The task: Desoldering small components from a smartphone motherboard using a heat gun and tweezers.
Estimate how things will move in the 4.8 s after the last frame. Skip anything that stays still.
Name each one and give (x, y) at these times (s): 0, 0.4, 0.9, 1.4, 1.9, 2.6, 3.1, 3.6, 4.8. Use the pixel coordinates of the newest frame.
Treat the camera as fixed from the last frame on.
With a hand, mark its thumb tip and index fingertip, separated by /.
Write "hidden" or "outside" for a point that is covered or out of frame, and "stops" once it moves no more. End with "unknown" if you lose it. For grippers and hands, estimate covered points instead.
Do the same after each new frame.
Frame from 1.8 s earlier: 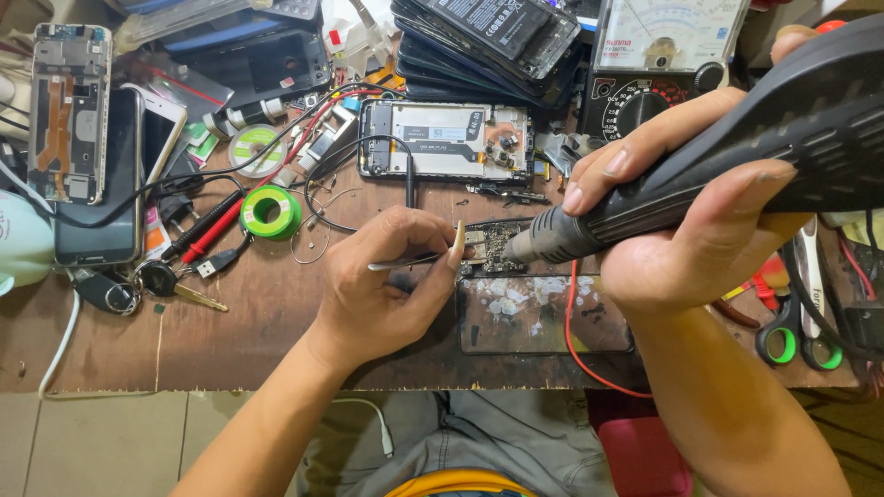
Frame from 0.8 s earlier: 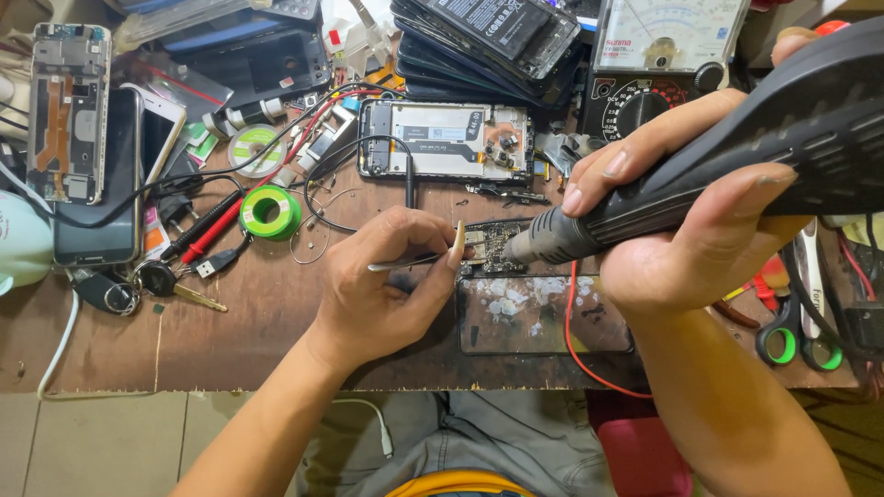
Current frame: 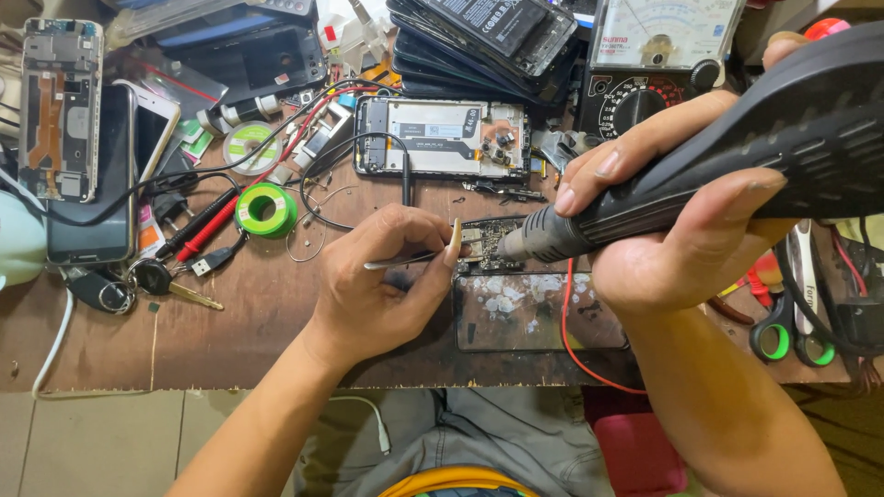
right hand: (768, 173)/(773, 44) (764, 171)/(771, 45) (762, 182)/(750, 60) (758, 183)/(755, 59) (754, 183)/(749, 67) (759, 180)/(756, 63) (769, 177)/(769, 55) (765, 182)/(768, 59) (769, 175)/(773, 53)

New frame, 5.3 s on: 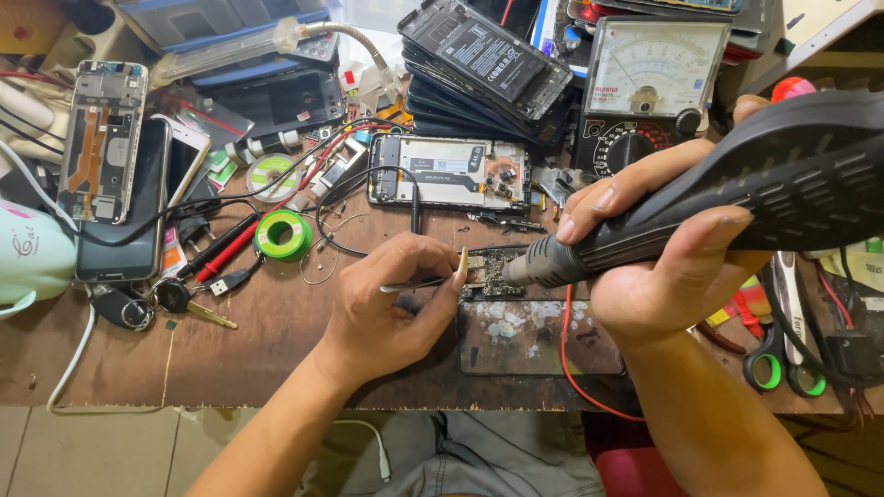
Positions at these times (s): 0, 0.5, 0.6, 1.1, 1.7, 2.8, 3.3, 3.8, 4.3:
black heat gun: (713, 195) (715, 195) (712, 194) (713, 194) (712, 194) (719, 204) (729, 215) (729, 224) (725, 226)
right hand: (735, 212)/(738, 106) (736, 213)/(753, 97) (737, 212)/(746, 102) (736, 211)/(751, 99) (735, 211)/(743, 106) (738, 224)/(748, 114) (754, 236)/(780, 116) (756, 248)/(749, 143) (748, 247)/(776, 127)

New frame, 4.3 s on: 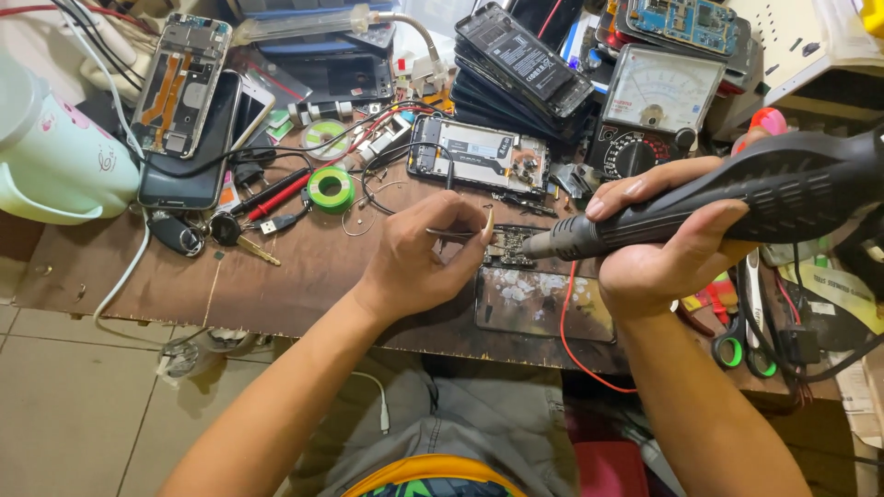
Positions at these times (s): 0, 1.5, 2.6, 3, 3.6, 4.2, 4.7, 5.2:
black heat gun: (716, 197) (733, 206) stops
right hand: (733, 206)/(757, 129) (750, 216)/(692, 181) (743, 216)/(756, 138) (751, 210)/(657, 205) (751, 210)/(654, 207) (752, 211)/(653, 206) (752, 221)/(750, 146) (745, 213)/(647, 209)

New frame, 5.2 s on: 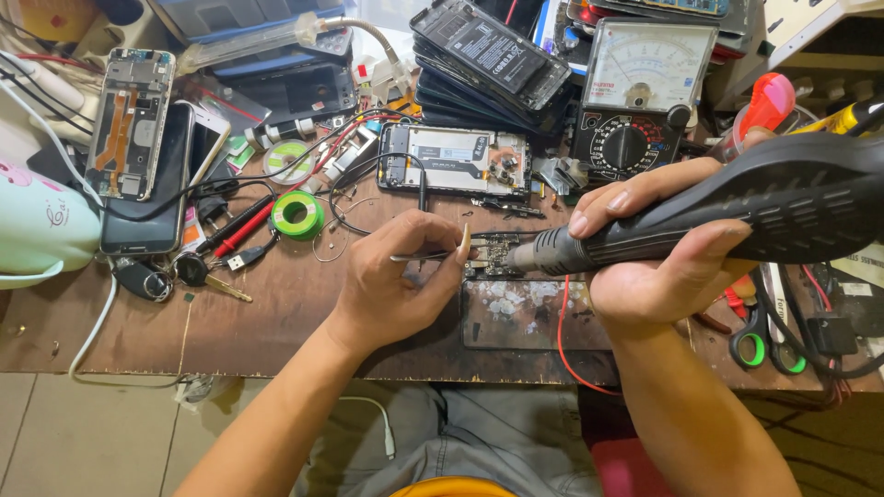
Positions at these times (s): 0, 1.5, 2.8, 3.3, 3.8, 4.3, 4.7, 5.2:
right hand: (733, 222)/(626, 214) (731, 217)/(738, 117) (731, 213)/(708, 133) (727, 211)/(660, 178) (728, 212)/(631, 209) (730, 211)/(632, 207) (728, 217)/(628, 207) (733, 218)/(743, 117)

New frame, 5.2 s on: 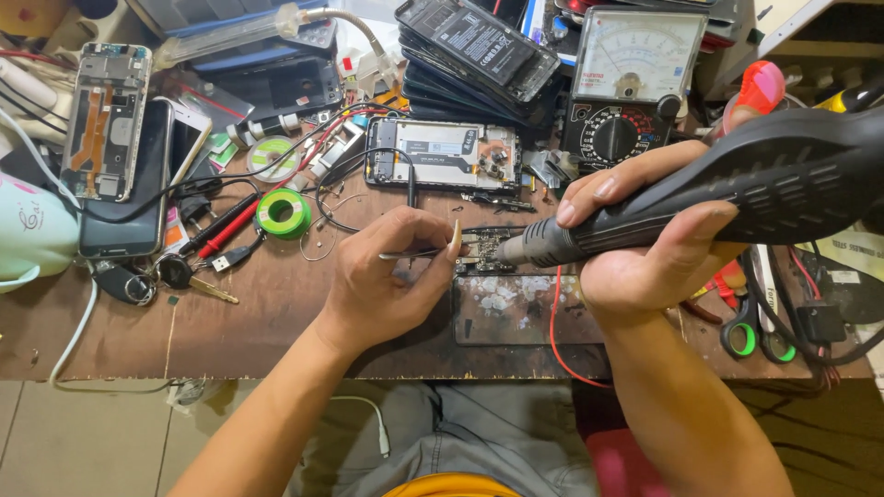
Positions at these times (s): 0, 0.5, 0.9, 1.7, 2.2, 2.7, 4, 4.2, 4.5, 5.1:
right hand: (725, 209)/(734, 106) (724, 207)/(622, 197) (719, 208)/(621, 202) (717, 208)/(618, 202) (715, 205)/(618, 203) (712, 204)/(617, 200) (718, 204)/(657, 145) (718, 206)/(616, 203) (717, 204)/(618, 201) (724, 205)/(688, 119)

